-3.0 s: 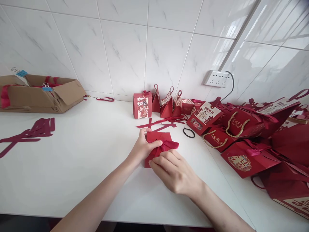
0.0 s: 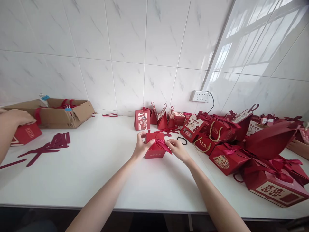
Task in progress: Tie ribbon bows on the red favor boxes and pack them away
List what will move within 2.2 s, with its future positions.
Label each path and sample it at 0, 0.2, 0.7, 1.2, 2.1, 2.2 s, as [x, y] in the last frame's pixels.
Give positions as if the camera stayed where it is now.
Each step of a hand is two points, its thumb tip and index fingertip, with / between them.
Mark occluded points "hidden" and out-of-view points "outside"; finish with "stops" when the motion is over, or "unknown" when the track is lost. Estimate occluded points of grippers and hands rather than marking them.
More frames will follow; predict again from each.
red favor box with gold lettering and bow: [155, 145] [155, 147] [158, 150] stops
left hand: [154, 139]/[147, 135] [156, 143]/[148, 134] [160, 149]/[152, 137] [162, 149]/[156, 138] stops
right hand: [165, 140]/[167, 148] [166, 143]/[164, 151] [165, 157]/[163, 166] [165, 163]/[162, 170] [151, 167]/[149, 176] [156, 168]/[154, 177]

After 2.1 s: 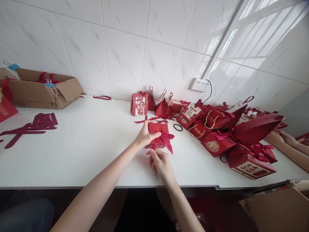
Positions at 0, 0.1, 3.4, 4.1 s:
red favor box with gold lettering and bow: [158, 135] [158, 136] outside outside
small red favor box with gold pattern: hidden hidden [300, 200] [294, 197]
left hand: [161, 133]/[154, 125] [161, 134]/[154, 125] [290, 213]/[301, 200] [290, 207]/[308, 203]
right hand: [152, 151]/[149, 159] [157, 151]/[153, 160] outside [267, 213]/[252, 202]

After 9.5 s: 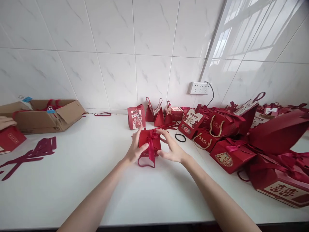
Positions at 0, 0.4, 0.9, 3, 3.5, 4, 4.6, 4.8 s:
red favor box with bow and cord handle: [150, 142] [156, 147] [154, 144] [153, 145] [153, 145] [155, 147] [155, 144] [155, 142]
left hand: [147, 142]/[143, 127] [153, 150]/[154, 139] [144, 139]/[146, 144] unknown
right hand: [156, 151]/[155, 131] [163, 136]/[161, 134] [164, 135]/[164, 141] [163, 176]/[167, 184] [141, 164]/[144, 176] [161, 143]/[168, 159] [166, 141]/[167, 147] [166, 144]/[170, 148]

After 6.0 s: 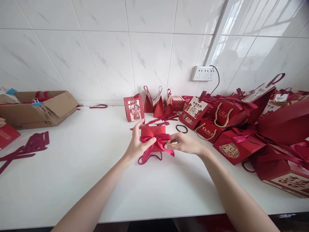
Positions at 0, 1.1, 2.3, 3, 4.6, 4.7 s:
red favor box with bow and cord handle: [154, 139] [154, 137] [155, 136] [177, 118] outside outside
left hand: [155, 138]/[145, 123] [153, 135]/[148, 127] [140, 133]/[146, 122] [148, 135]/[150, 138] outside/[306, 198] outside/[294, 196]
right hand: [164, 148]/[169, 150] [165, 146]/[162, 123] [165, 150]/[163, 122] [204, 124]/[187, 113] unknown

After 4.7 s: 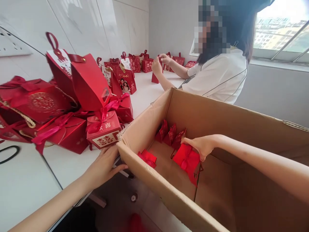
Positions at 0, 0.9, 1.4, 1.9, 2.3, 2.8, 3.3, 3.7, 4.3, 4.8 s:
red favor box with bow and cord handle: [187, 159] [166, 168] hidden hidden hidden hidden hidden hidden hidden hidden
left hand: [127, 165]/[125, 149] [129, 166]/[128, 147] [118, 195]/[120, 168] unknown
right hand: [201, 163]/[184, 148] [179, 177]/[165, 167] unknown

